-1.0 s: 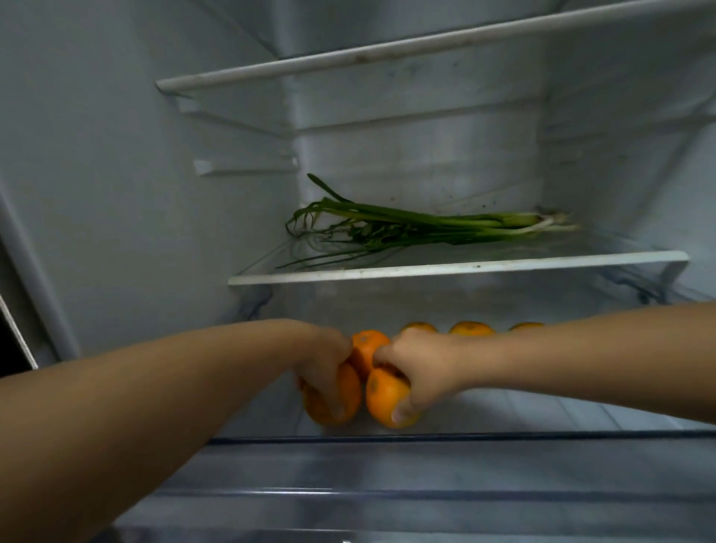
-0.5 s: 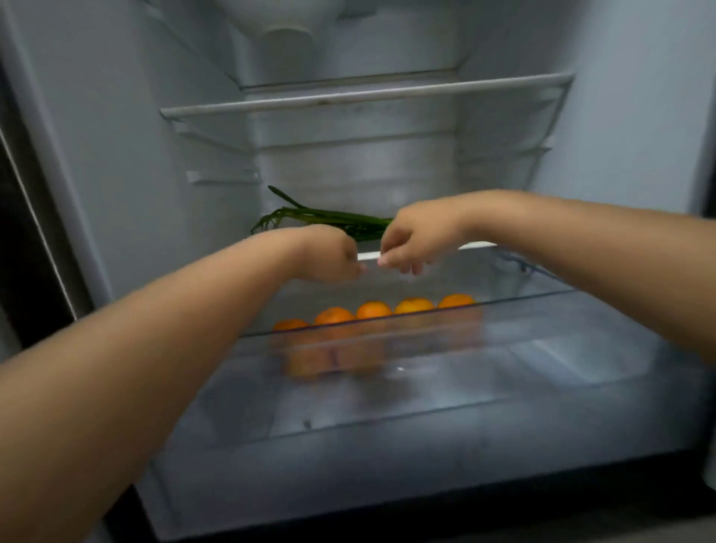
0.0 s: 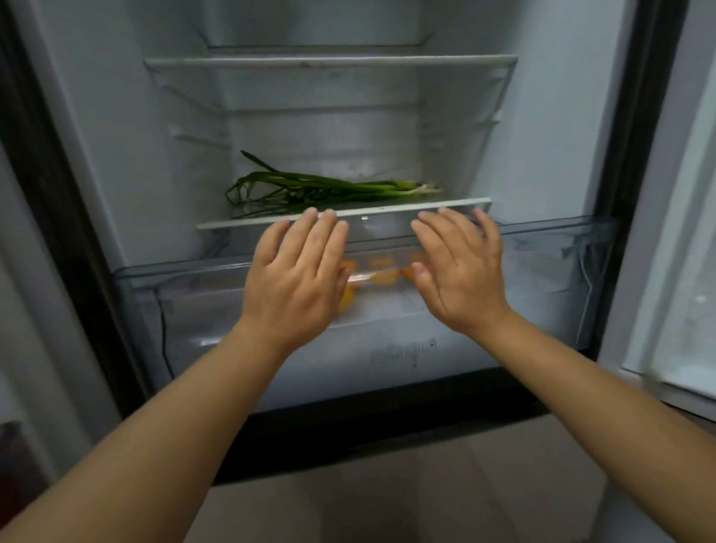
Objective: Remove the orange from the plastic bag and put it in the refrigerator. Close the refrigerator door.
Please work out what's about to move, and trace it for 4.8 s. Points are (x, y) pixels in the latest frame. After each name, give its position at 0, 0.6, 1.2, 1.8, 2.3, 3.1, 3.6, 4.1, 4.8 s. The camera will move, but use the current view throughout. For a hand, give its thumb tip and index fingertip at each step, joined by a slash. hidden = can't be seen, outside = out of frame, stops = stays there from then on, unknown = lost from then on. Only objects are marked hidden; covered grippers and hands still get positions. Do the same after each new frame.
clear plastic fridge drawer: (375, 313) (357, 263) (366, 264) (366, 264) (366, 264) (366, 264) (366, 264) (366, 264) hidden
left refrigerator door: (34, 369) (34, 369) (34, 369) (34, 369) hidden (96, 175) (379, 133) stops
right refrigerator door: (677, 257) (677, 257) (677, 257) (677, 257) (677, 257) (677, 257) outside outside (579, 164)
left hand: (345, 250)/(329, 224) (321, 246)/(306, 227) (302, 259)/(300, 213) unknown
right hand: (417, 251)/(419, 220) (372, 224)/(379, 205) (383, 255)/(380, 226) unknown

